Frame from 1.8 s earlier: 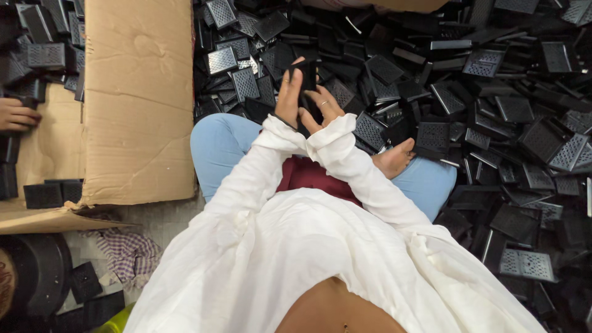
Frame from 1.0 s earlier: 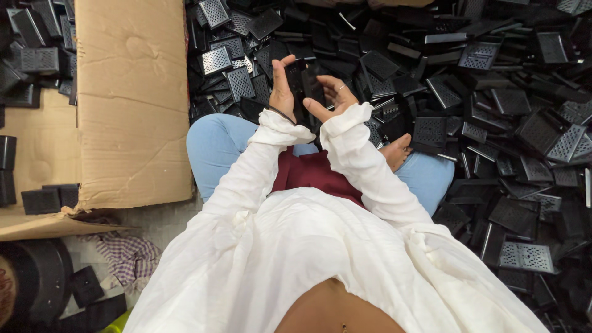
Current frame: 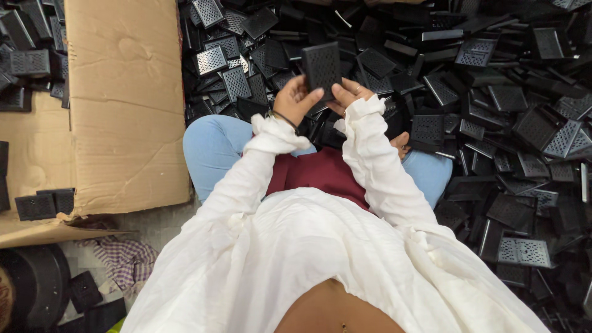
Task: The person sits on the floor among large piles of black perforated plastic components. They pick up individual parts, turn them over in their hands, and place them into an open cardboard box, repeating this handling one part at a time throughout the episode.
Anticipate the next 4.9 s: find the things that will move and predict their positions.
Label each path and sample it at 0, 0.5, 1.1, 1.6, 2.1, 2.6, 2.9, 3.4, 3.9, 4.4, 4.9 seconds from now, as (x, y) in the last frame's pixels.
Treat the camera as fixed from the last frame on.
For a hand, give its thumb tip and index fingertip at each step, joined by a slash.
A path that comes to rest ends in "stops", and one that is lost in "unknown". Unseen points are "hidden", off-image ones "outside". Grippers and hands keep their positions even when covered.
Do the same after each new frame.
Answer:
left hand: (319, 89)/(314, 72) (307, 1)/outside (271, 64)/(257, 70) (271, 60)/(265, 68) (273, 64)/(271, 74) (284, 60)/(271, 66) (280, 55)/(251, 45) (265, 84)/(260, 77) (301, 99)/(295, 85) (318, 122)/(298, 78) (263, 81)/(299, 75)
right hand: (338, 89)/(335, 81) (352, 1)/outside (486, 93)/(491, 87) (402, 84)/(401, 67) (391, 35)/(397, 28) (347, 71)/(345, 57) (345, 58)/(349, 38) (371, 113)/(378, 98) (367, 124)/(374, 111) (310, 115)/(319, 89) (305, 125)/(310, 98)

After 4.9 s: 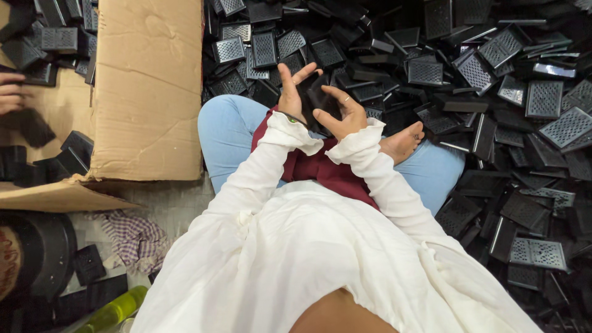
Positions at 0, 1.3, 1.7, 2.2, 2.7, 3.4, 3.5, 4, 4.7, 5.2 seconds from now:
black perforated plastic case: (319, 100) (318, 107) (320, 88) (357, 3) hidden hidden hidden hidden hidden hidden
black plastic case half: hidden hidden hidden hidden hidden (281, 99) (288, 98) (297, 88) hidden hidden
black perforated plastic cover: hidden hidden hidden hidden hidden (317, 82) (318, 88) (312, 95) (315, 94) hidden
left hand: (279, 69)/(315, 67) (323, 96)/(319, 79) (305, 64)/(320, 57) (310, 76)/(294, 65) (297, 78)/(300, 82) (247, 73)/(277, 67) (253, 71)/(285, 64) (282, 72)/(308, 63) (321, 106)/(316, 93) (289, 84)/(282, 75)
right hand: (318, 114)/(324, 88) (314, 124)/(323, 98) (339, 100)/(332, 92) (358, 4)/(364, 2) (305, 85)/(310, 79) (307, 95)/(326, 69) (306, 102)/(316, 78) (306, 111)/(315, 88) (332, 102)/(331, 92) (302, 62)/(318, 54)

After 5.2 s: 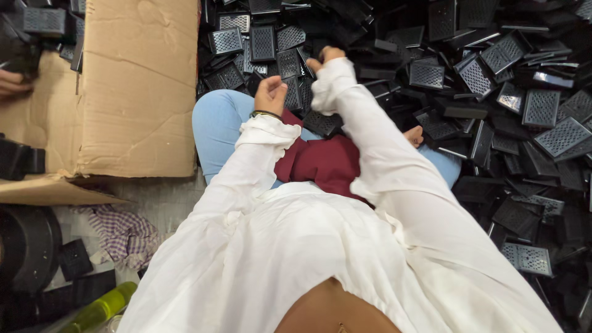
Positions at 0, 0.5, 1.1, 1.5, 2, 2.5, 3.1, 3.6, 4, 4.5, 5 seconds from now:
black perforated plastic case: hidden (329, 45) (317, 87) (320, 87) (311, 95) hidden hidden hidden hidden hidden hidden
black perforated plastic case: hidden hidden hidden hidden hidden hidden hidden (392, 56) (367, 93) (351, 90) (335, 94)
black perforated plastic cover: hidden hidden hidden hidden hidden hidden hidden hidden (340, 93) (314, 71) (253, 44)
left hand: (287, 79)/(280, 69) (332, 135)/(340, 100) (279, 58)/(308, 45) (307, 75)/(315, 57) (311, 84)/(312, 67) (272, 73)/(277, 70) (320, 84)/(318, 76) (316, 81)/(314, 76) (316, 64)/(333, 72) (300, 55)/(312, 55) (318, 60)/(335, 60)
right hand: (302, 57)/(318, 49) (325, 62)/(342, 49) (318, 112)/(328, 88) (315, 112)/(326, 86) (328, 110)/(327, 97) (365, 54)/(368, 40) (360, 98)/(365, 93) (386, 76)/(393, 54) (355, 94)/(361, 77) (363, 93)/(371, 68) (344, 96)/(345, 93)

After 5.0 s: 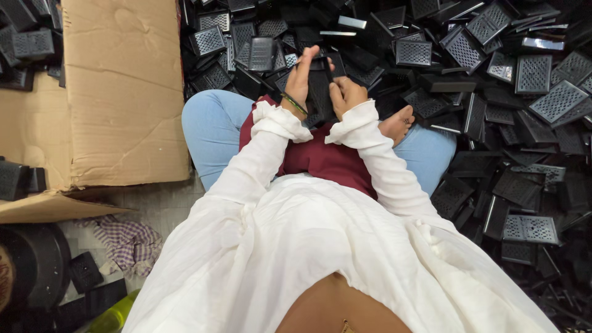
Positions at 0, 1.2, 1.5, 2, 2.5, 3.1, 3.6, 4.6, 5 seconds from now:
black perforated plastic case: (324, 83) (307, 88) (303, 84) (321, 71) hidden hidden hidden hidden hidden
black perforated plastic cover: hidden hidden hidden hidden hidden (344, 66) (318, 89) (308, 91) (302, 84)
black plastic case half: hidden hidden hidden hidden hidden (319, 75) (285, 89) (300, 89) hidden
left hand: (303, 51)/(320, 49) (267, 62)/(301, 52) (295, 62)/(300, 48) (319, 93)/(315, 75) (292, 78)/(284, 71) (301, 78)/(315, 89) (272, 68)/(282, 63) (282, 78)/(303, 63) (277, 59)/(298, 49)
right hand: (333, 84)/(334, 82) (302, 106)/(310, 82) (301, 102)/(308, 78) (335, 90)/(335, 80) (335, 9)/outside (347, 74)/(355, 57) (325, 102)/(326, 87) (302, 109)/(313, 84) (322, 93)/(316, 84)

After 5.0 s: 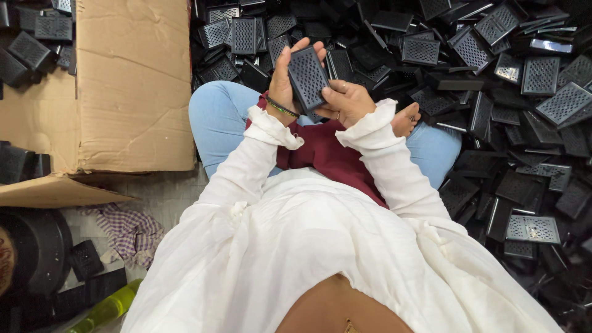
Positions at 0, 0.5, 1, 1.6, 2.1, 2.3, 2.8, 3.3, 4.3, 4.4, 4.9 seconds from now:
black perforated plastic cover: (309, 80) (320, 68) hidden hidden hidden hidden hidden hidden hidden hidden hidden
black plastic case half: hidden hidden hidden (261, 78) (304, 79) (304, 89) (307, 86) hidden hidden hidden hidden
black perforated plastic cover: hidden hidden hidden (311, 97) (322, 77) (327, 74) (314, 84) (314, 73) hidden hidden hidden
left hand: (285, 54)/(306, 45) (313, 93)/(308, 82) (291, 72)/(292, 71) (253, 66)/(254, 51) (313, 69)/(315, 73) (286, 57)/(310, 58) (290, 58)/(311, 52) (307, 68)/(315, 64) (284, 69)/(282, 66) (284, 69)/(282, 66) (342, 45)/(337, 32)
right hand: (329, 89)/(322, 81) (338, 63)/(339, 57) (355, 81)/(363, 74) (310, 123)/(317, 100) (321, 92)/(333, 72) (318, 92)/(330, 67) (304, 106)/(315, 78) (334, 86)/(330, 78) (305, 104)/(313, 72) (307, 98)/(311, 69) (341, 118)/(358, 88)

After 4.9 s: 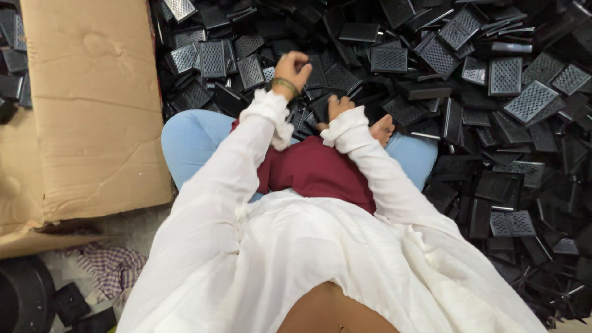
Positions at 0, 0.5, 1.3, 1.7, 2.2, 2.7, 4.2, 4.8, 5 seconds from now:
black plastic case half: hidden (323, 115) (333, 74) (336, 89) (329, 92) (316, 87) hidden hidden hidden
black perforated plastic cover: hidden hidden hidden hidden (288, 105) (297, 99) (299, 76) hidden hidden
left hand: (314, 57)/(308, 45) (314, 41)/(319, 31) (297, 80)/(280, 60) (285, 82)/(287, 71) (305, 125)/(303, 107) (283, 81)/(286, 74) (292, 85)/(296, 75) (262, 84)/(256, 77) (270, 90)/(264, 82)
right hand: (321, 128)/(335, 97) (320, 134)/(333, 109) (320, 94)/(334, 68) (328, 101)/(339, 78) (325, 97)/(334, 79) (321, 96)/(317, 85) (319, 94)/(318, 84) (320, 18)/(330, 7) (306, 71)/(321, 54)

